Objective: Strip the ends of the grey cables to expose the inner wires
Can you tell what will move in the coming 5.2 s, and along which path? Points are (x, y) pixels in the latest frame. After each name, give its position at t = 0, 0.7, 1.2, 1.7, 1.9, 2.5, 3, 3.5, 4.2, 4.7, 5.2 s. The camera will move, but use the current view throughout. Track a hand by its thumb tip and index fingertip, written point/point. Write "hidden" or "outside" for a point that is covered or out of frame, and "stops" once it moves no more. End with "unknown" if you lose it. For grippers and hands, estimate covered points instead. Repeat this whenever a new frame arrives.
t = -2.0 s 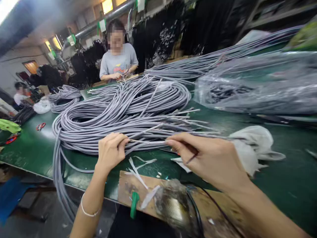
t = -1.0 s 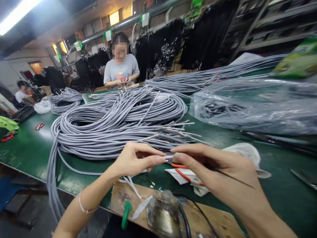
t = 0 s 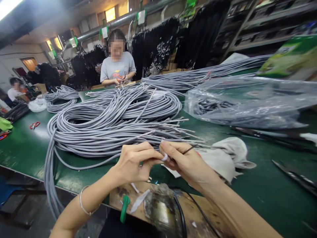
grey cable: (159, 157) (149, 145) (150, 147) (152, 146) (149, 144) (152, 158) (152, 155) (150, 143) stops
thin dark metal pick: (187, 151) hidden hidden hidden hidden (172, 146) (168, 144) (164, 142) hidden hidden hidden
left hand: (160, 157)/(164, 162) (148, 144)/(154, 146) (149, 146)/(154, 147) (150, 145)/(155, 149) (146, 144)/(152, 147) (153, 156)/(156, 159) (158, 154)/(153, 169) (150, 145)/(155, 145) (147, 146)/(152, 147) stops
right hand: (158, 143)/(170, 161) (174, 140)/(173, 145) (174, 142)/(172, 149) (156, 144)/(160, 156) (168, 135)/(168, 149) (152, 148)/(164, 159) (159, 153)/(155, 155) (165, 142)/(161, 143) (157, 151)/(152, 159) (157, 151)/(154, 160) (157, 151)/(154, 161)

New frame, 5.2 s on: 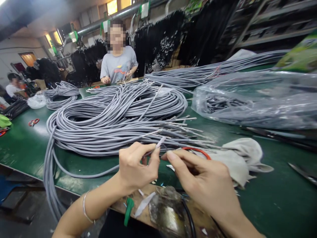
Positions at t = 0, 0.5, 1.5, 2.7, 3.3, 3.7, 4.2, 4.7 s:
grey cable: (158, 145) (160, 146) (163, 155) (158, 158) (145, 145) (152, 153) (140, 138) (147, 142)
orange-handled scissors: (194, 153) (194, 153) (194, 153) (194, 153) (194, 153) (194, 153) (194, 153) (204, 163)
thin dark metal pick: hidden (169, 149) (185, 147) hidden hidden hidden hidden (159, 165)
white strip of cable wrapping: hidden hidden hidden (168, 155) (160, 156) (155, 156) (155, 151) (155, 142)
left hand: (157, 147)/(160, 149) (158, 149)/(161, 150) (160, 155)/(164, 159) (158, 159)/(165, 162) (150, 147)/(153, 135) (149, 151)/(157, 152) (138, 142)/(143, 138) (149, 143)/(154, 146)
right hand: (166, 153)/(162, 163) (169, 152)/(166, 164) (167, 150)/(174, 159) (175, 149)/(173, 158) (155, 154)/(156, 146) (156, 157)/(157, 172) (175, 164)/(165, 159) (200, 159)/(189, 158)

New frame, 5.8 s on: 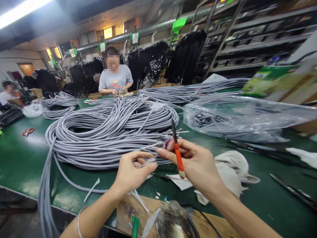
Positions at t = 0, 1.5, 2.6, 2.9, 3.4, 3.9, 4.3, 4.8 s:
grey cable: (151, 161) (157, 162) (154, 161) (156, 163) (156, 169) (142, 155) (144, 161) (148, 158)
orange-handled scissors: (178, 153) (185, 167) (189, 168) (185, 168) (194, 164) (190, 181) (179, 180) (192, 190)
left hand: (161, 166)/(157, 158) (170, 165)/(160, 166) (166, 161)/(155, 160) (170, 166)/(159, 169) (170, 174)/(158, 169) (143, 159)/(146, 167) (144, 161)/(150, 177) (159, 164)/(141, 153)
right hand: (156, 151)/(169, 152) (160, 162)/(170, 164) (160, 160)/(172, 165) (158, 164)/(172, 166) (163, 159)/(174, 161) (158, 164)/(169, 171) (157, 166)/(163, 174) (151, 169)/(170, 182)

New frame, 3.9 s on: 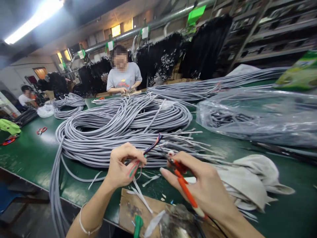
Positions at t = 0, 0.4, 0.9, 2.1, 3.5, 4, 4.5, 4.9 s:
grey cable: (144, 154) (146, 160) (150, 158) outside hidden hidden hidden hidden
grey cable: hidden hidden hidden hidden hidden hidden (75, 157) (60, 141)
orange-handled scissors: (181, 180) (171, 179) (178, 183) (224, 193) (228, 189) stops
left hand: (144, 158)/(147, 167) (146, 160)/(151, 176) (160, 164)/(143, 152) outside unknown
right hand: (160, 164)/(172, 172) (160, 166)/(166, 175) (154, 168)/(174, 183) (211, 179)/(212, 183) (162, 183)/(161, 185) (168, 177)/(163, 177) (161, 175)/(160, 179) (168, 178)/(152, 175)

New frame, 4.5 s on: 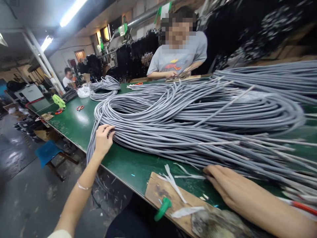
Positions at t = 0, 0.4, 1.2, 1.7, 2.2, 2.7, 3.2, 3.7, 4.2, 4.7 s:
grey cable: (110, 130) (101, 114) (169, 147) (163, 148) (231, 162) (205, 156) (199, 154) (200, 156) (197, 150) (202, 156)
thin dark metal pick: hidden hidden (228, 173) (246, 176) outside (300, 155) (248, 179) (224, 162) (223, 157) (248, 177)
left hand: (113, 132)/(115, 129) (101, 111)/(101, 112) (151, 145)/(155, 145) (134, 143)/(137, 144) (226, 164)/(234, 163) (203, 157)/(212, 154) (200, 155)/(207, 154) (203, 156)/(210, 155) (198, 151)/(202, 152) (204, 156)/(206, 155)
right hand: (206, 174)/(202, 178) (219, 179)/(194, 170) (204, 167)/(197, 161) (211, 160)/(198, 167) (267, 150)/(257, 161) (271, 147)/(279, 155) (224, 161)/(213, 164) (218, 160)/(211, 172) (235, 161)/(228, 168) (223, 159)/(215, 166)

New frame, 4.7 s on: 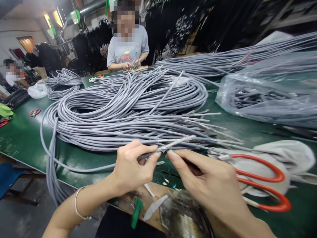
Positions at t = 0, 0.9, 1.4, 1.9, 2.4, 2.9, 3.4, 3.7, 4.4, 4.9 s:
grey cable: (156, 151) (159, 151) (158, 151) (133, 127) (158, 146) (153, 146) (158, 147) (164, 147) (162, 153) (155, 141)
thin dark metal pick: (191, 165) (185, 175) (191, 173) (193, 170) (195, 167) (244, 231) (197, 166) (198, 165) (193, 182) hidden
left hand: (157, 151)/(159, 148) (157, 151)/(162, 152) (155, 151)/(161, 151) (134, 132)/(138, 133) (158, 147)/(162, 149) (153, 146)/(158, 147) (158, 147)/(160, 152) (164, 152)/(165, 146) (156, 150)/(161, 147) (147, 141)/(150, 137)
right hand: (171, 152)/(167, 159) (167, 157)/(163, 162) (170, 154)/(164, 163) (160, 180)/(154, 190) (175, 152)/(168, 156) (162, 182)/(155, 189) (181, 151)/(176, 156) (180, 149)/(177, 164) (174, 169)/(168, 180) (170, 150)/(159, 151)

